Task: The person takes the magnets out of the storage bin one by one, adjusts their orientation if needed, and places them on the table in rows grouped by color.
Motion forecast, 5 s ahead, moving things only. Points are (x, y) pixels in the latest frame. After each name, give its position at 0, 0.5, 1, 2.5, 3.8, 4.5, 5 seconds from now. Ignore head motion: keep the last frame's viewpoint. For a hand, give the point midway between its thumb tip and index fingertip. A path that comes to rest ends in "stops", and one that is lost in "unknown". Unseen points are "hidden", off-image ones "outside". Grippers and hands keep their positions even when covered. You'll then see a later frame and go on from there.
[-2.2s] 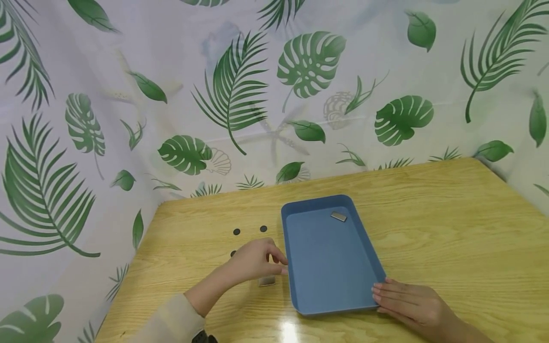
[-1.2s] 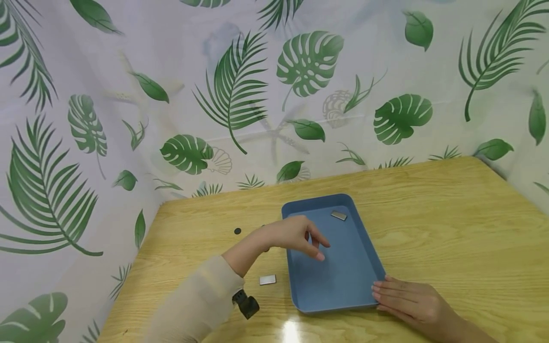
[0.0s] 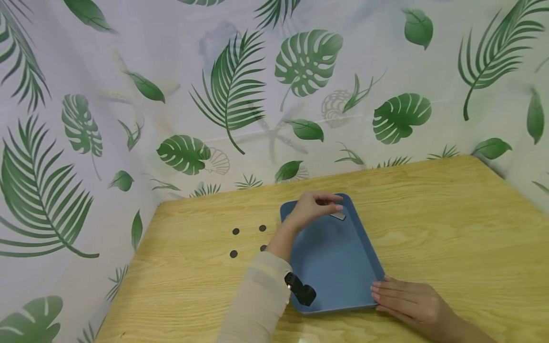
silver rectangular magnet: (339, 216) (339, 216) (339, 216) (341, 218) (336, 227) (331, 226) (329, 225)
left hand: (344, 202) (336, 205) (337, 210) (340, 213) (335, 221) stops

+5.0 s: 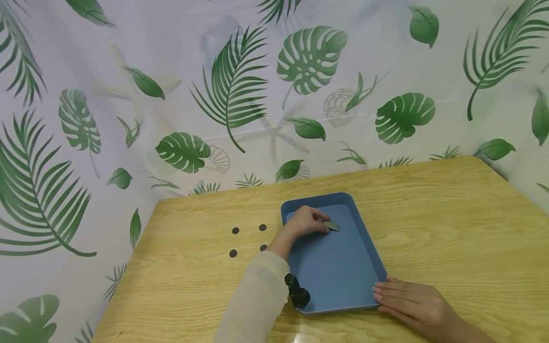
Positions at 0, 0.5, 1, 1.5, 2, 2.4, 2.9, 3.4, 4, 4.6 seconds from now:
silver rectangular magnet: (331, 226) (332, 226) (331, 232) (324, 231) (312, 234) (309, 248) (286, 266) (258, 280) (227, 285) (221, 286)
left hand: (334, 220) (334, 222) (332, 228) (324, 226) (314, 232) (309, 244) (290, 261) (265, 274) (237, 279) (233, 278)

